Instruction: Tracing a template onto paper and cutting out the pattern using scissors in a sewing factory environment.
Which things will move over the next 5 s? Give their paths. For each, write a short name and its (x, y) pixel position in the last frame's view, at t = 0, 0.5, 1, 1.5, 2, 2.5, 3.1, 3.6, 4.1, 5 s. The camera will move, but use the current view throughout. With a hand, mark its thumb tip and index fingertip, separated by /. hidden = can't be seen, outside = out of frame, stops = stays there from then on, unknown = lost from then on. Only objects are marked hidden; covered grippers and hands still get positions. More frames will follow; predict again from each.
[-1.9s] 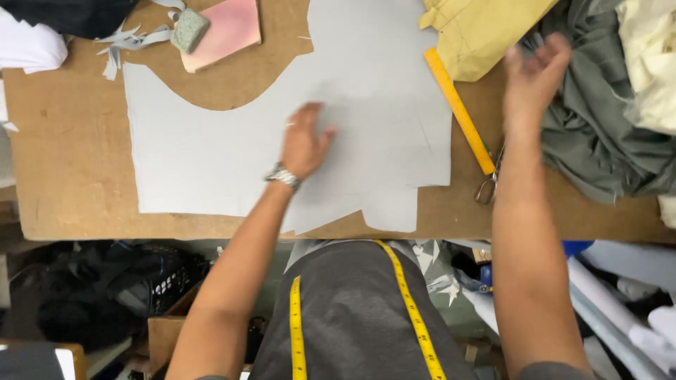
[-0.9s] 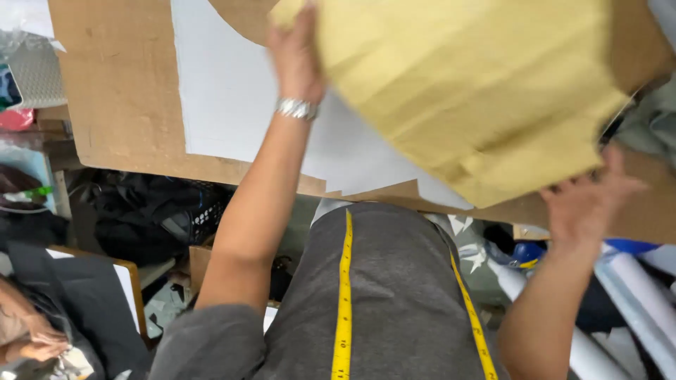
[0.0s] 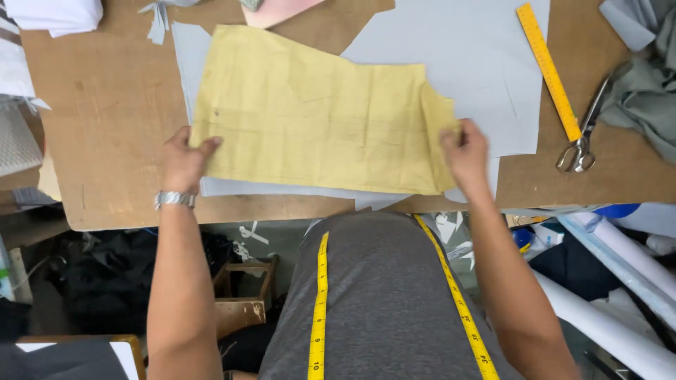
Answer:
yellow paper template: (322, 118) (298, 114) (272, 115) (358, 119) (367, 122) (377, 125) (378, 117) (358, 115) (359, 109) (376, 105)
left hand: (220, 137)/(207, 127) (210, 112)/(200, 92) (194, 114)/(168, 88) (334, 129)/(320, 99) (308, 135)/(286, 121) (311, 138)/(292, 121) (449, 155)/(422, 119) (224, 126)/(211, 113) (207, 126)/(193, 106) (287, 139)/(258, 121)
right hand: (445, 133)/(447, 127) (441, 139)/(447, 128) (445, 130)/(447, 130) (444, 135)/(432, 150) (425, 141)/(430, 142) (438, 145)/(449, 142) (433, 131)/(434, 129) (509, 109)/(519, 106) (515, 107)/(530, 91) (495, 77)/(503, 56)

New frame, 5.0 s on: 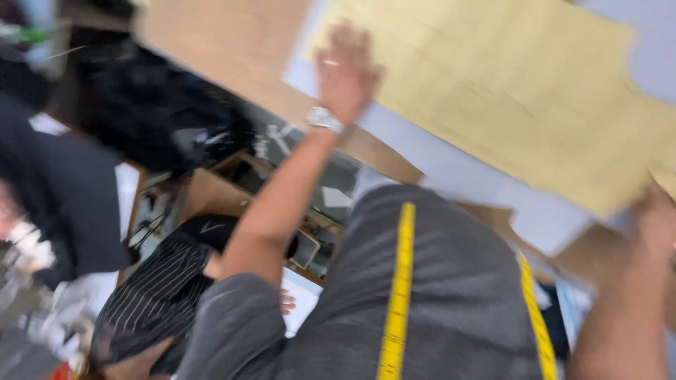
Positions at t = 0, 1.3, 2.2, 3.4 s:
yellow paper template: (496, 90) (464, 111) (463, 108) (456, 119)
light grey sheet: (454, 169) (454, 169) (454, 169) (428, 161)
left hand: (381, 69)/(367, 30) (418, 117)/(402, 62) (415, 112)/(402, 62) (496, 203)/(498, 189)
right hand: (638, 137)/(666, 120) (528, 183)/(568, 169) (530, 182)/(569, 170) (523, 215)/(522, 214)

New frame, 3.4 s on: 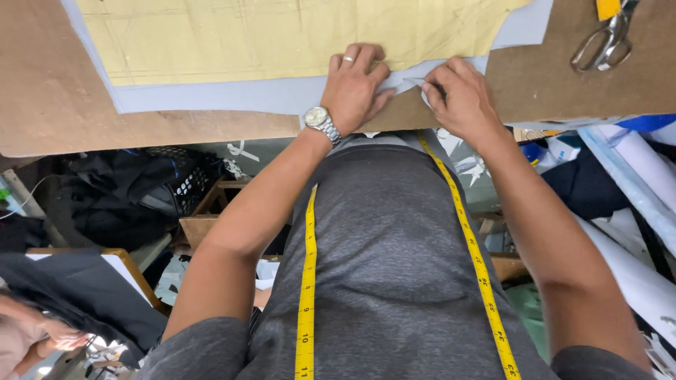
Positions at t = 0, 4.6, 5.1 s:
yellow paper template: (290, 36) (278, 6) (278, 6)
light grey sheet: (290, 95) (299, 76) (303, 69)
left hand: (392, 91)/(383, 76) (128, 91)/(103, 87) (118, 90)/(105, 94)

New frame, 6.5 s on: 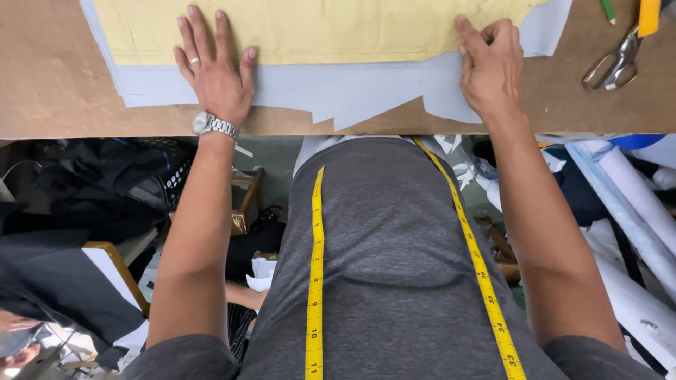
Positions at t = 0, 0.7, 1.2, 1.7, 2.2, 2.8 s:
light grey sheet: (338, 87) (338, 87) (338, 87) (324, 96) (322, 91) (314, 90)
left hand: (252, 49)/(219, 10) (273, 59)/(237, 17) (351, 82)/(347, 58) (402, 83)/(397, 70) (405, 80)/(400, 68) (409, 83)/(411, 41)
right hand: (468, 46)/(459, 15) (460, 59)/(457, 29) (435, 97)/(451, 83) (459, 74)/(460, 76) (455, 82)/(454, 81) (451, 65)/(443, 42)

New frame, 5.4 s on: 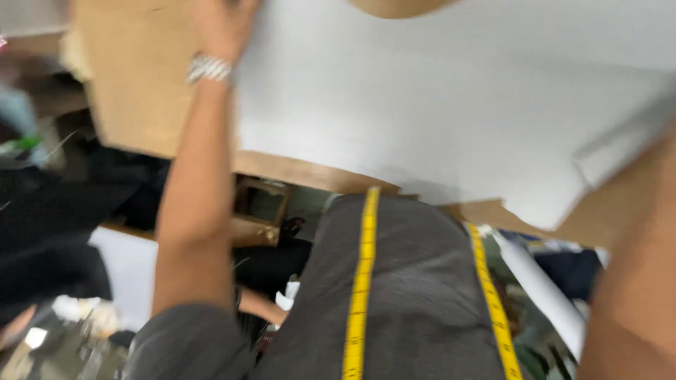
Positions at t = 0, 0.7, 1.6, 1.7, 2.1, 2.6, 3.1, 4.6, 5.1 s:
light grey sheet: (444, 95) (421, 110) (443, 98) (436, 95) (428, 123) (508, 137) stops
metal tailor scissors: outside outside outside outside outside outside outside (574, 226) (604, 254)
left hand: outside/(225, 13) (232, 89)/(217, 90) (238, 84)/(210, 60) (280, 70)/(250, 35) (321, 88)/(290, 49) (586, 152)/(615, 127) (628, 171)/(653, 120) (580, 181)/(594, 169) (574, 178)/(592, 171)
right hand: outside (616, 156)/(632, 164) unknown

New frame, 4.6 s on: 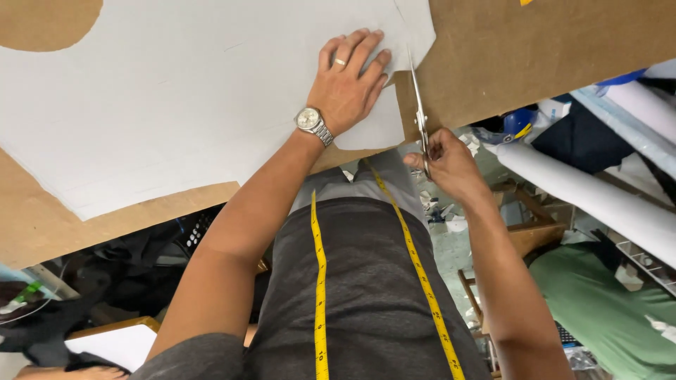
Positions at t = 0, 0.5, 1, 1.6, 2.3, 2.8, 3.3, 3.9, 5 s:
metal tailor scissors: (420, 118) (437, 133) (460, 125) (454, 106) (450, 80) (466, 59) (460, 53) (446, 33) outside
left hand: (386, 74)/(386, 55) (381, 74)/(387, 58) (382, 73)/(384, 59) (406, 56)/(397, 29) (408, 57)/(399, 28) (409, 56)/(399, 27) (413, 54)/(398, 24) (413, 52)/(401, 18) (416, 46)/(405, 12)
right hand: (404, 156)/(430, 154) (471, 169)/(434, 176) (493, 156)/(453, 164) (473, 151)/(454, 153) (456, 121)/(445, 125) (465, 92)/(470, 104) (464, 98)/(488, 88) (445, 79)/(473, 75) outside

